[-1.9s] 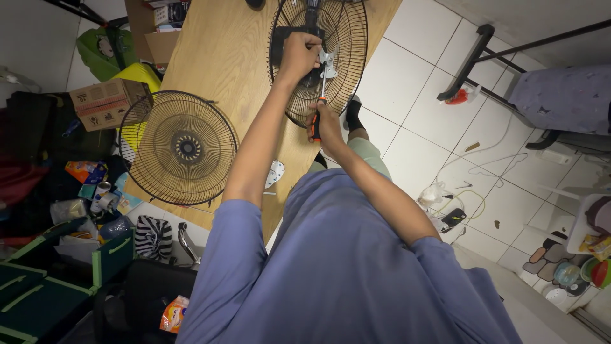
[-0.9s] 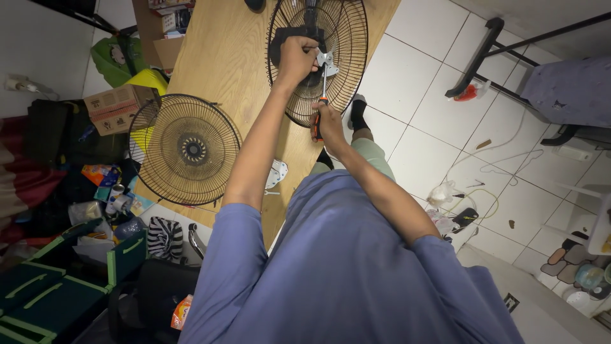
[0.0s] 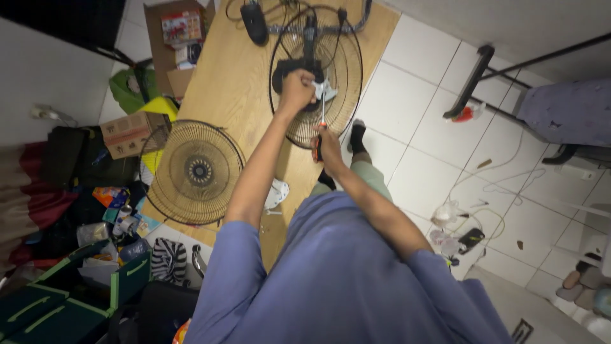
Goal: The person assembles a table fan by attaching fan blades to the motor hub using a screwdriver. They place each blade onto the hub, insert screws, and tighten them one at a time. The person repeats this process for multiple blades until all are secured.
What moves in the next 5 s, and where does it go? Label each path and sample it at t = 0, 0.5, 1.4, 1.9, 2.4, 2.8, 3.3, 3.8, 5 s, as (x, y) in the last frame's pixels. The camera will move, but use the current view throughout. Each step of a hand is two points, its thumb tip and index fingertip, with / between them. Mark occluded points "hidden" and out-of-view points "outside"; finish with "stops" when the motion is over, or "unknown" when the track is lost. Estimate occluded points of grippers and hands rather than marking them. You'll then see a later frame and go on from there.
left hand: (312, 86)/(313, 78) (323, 83)/(318, 81) (325, 81)/(318, 87) (320, 93)/(313, 88) (318, 82)/(315, 85) (323, 80)/(320, 82) (324, 81)/(322, 82) (321, 81)/(320, 85) (329, 73)/(322, 78)
right hand: (322, 128)/(314, 128) (319, 130)/(311, 128) (318, 133)/(304, 132) (322, 135)/(307, 133) (322, 135)/(305, 136) (319, 137)/(305, 144) (318, 135)/(304, 142) (320, 136)/(305, 138) (322, 132)/(311, 134)

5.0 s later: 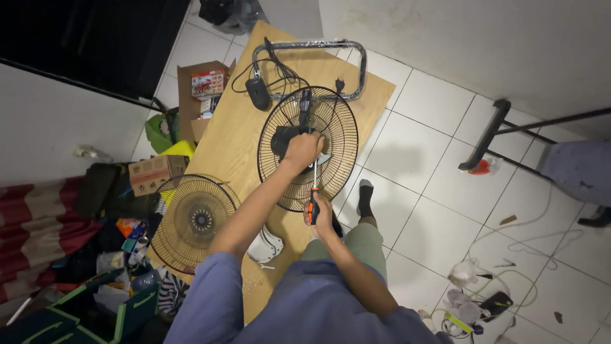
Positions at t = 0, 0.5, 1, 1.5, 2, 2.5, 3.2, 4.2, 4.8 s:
orange and black screwdriver: (314, 197) (315, 191) (317, 191) (316, 191) (317, 191) (327, 194) (325, 199) stops
right hand: (317, 193)/(307, 193) (313, 192)/(306, 194) (317, 194)/(312, 196) (322, 190)/(309, 191) (320, 194)/(313, 197) (330, 198)/(328, 191) (330, 201)/(321, 200) (328, 207)/(327, 198) (321, 204)/(316, 204)

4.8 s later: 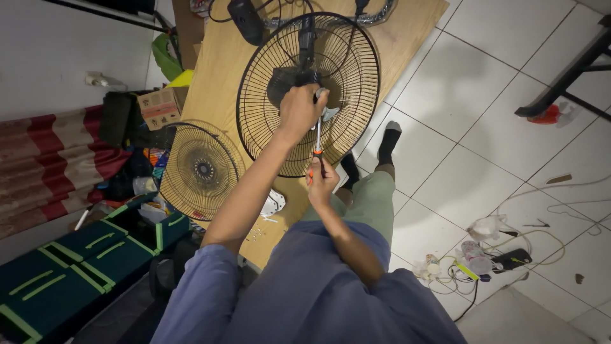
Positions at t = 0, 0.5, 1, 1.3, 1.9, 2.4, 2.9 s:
orange and black screwdriver: (318, 155) (320, 154) (320, 154) (319, 155) (326, 157) (338, 162) (418, 75)
black fan body with rear grille and metal hub: (308, 96) (308, 95) (304, 96) (306, 96) (306, 99) (297, 97) (331, 62)
left hand: (327, 91)/(321, 98) (325, 91)/(318, 97) (323, 90)/(317, 97) (324, 90)/(318, 97) (323, 93)/(317, 96) (303, 99)/(292, 95) (328, 99)/(317, 68)
right hand: (316, 160)/(310, 159) (317, 159)/(320, 155) (323, 156)/(315, 157) (319, 157)/(313, 158) (321, 161)/(319, 157) (339, 165)/(333, 164) (400, 85)/(406, 79)

